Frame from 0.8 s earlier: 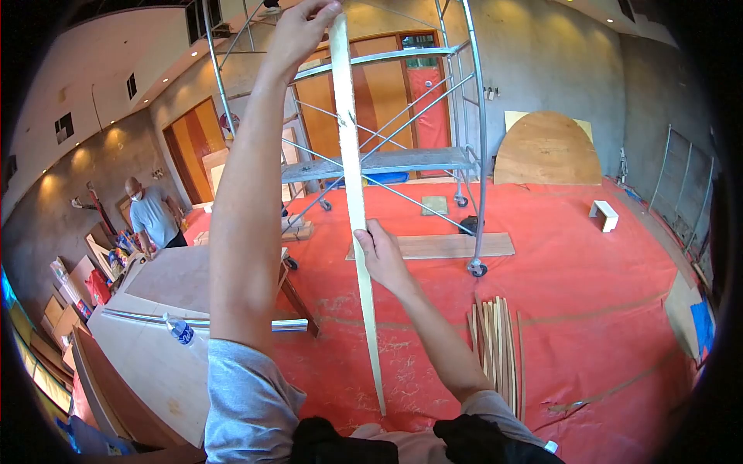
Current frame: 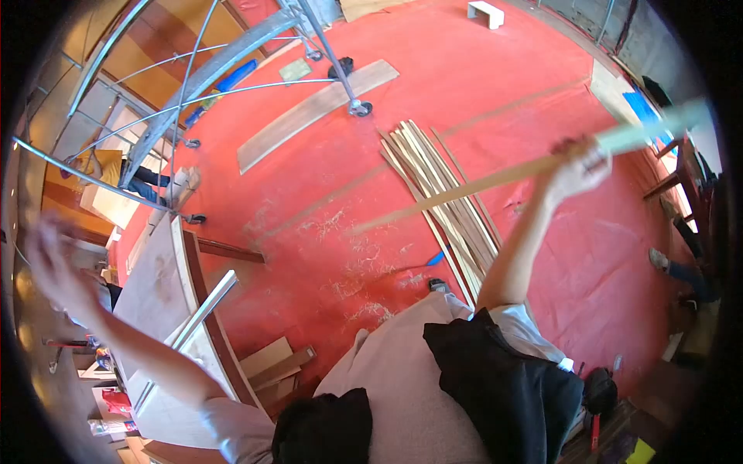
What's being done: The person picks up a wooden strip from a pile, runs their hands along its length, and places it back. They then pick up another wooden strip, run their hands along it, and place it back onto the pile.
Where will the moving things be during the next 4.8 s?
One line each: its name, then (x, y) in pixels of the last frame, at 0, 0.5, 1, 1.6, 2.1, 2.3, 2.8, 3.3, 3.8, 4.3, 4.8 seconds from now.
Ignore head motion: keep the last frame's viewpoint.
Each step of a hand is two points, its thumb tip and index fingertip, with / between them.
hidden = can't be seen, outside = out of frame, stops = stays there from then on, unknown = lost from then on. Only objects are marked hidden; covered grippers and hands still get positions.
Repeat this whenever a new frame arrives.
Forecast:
long pale wooden strip: (534, 168) (521, 240) hidden hidden hidden hidden hidden hidden hidden hidden hidden
long pale wooden strip: hidden hidden hidden hidden hidden hidden outside outside outside outside (269, 411)
left hand: (48, 227)/(51, 214) (342, 306)/(340, 304) (341, 332)/(345, 334) (338, 415)/(340, 416) outside outside outside outside outside outside outside
right hand: (597, 142)/(593, 144) (543, 258)/(539, 257) (499, 292)/(504, 293) (431, 277)/(433, 278) (343, 293)/(345, 292) (351, 308)/(353, 306) (420, 295)/(421, 291) (391, 294)/(392, 289) (380, 310)/(383, 305) (370, 326)/(373, 319) (320, 274)/(322, 280)

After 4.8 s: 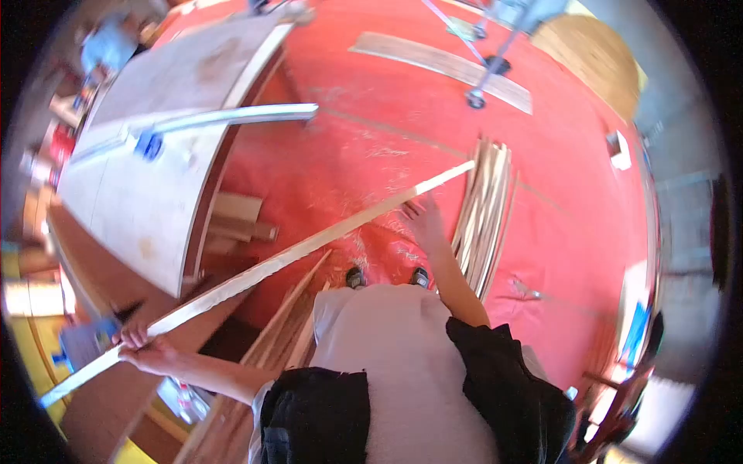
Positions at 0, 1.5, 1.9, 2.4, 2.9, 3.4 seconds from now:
long pale wooden strip: (255, 274) (473, 204) (476, 213) (480, 204) (374, 182) (473, 178)
left hand: (114, 353)/(118, 340) (510, 214)/(513, 189) (505, 226)/(500, 214) (504, 218)/(499, 205) (489, 199)/(480, 193) (503, 189)/(497, 177)
right hand: (431, 193)/(416, 196) (476, 207)/(477, 201) (551, 246)/(559, 241) (571, 220)/(572, 215) (557, 211)/(560, 204) (553, 208)/(549, 207)

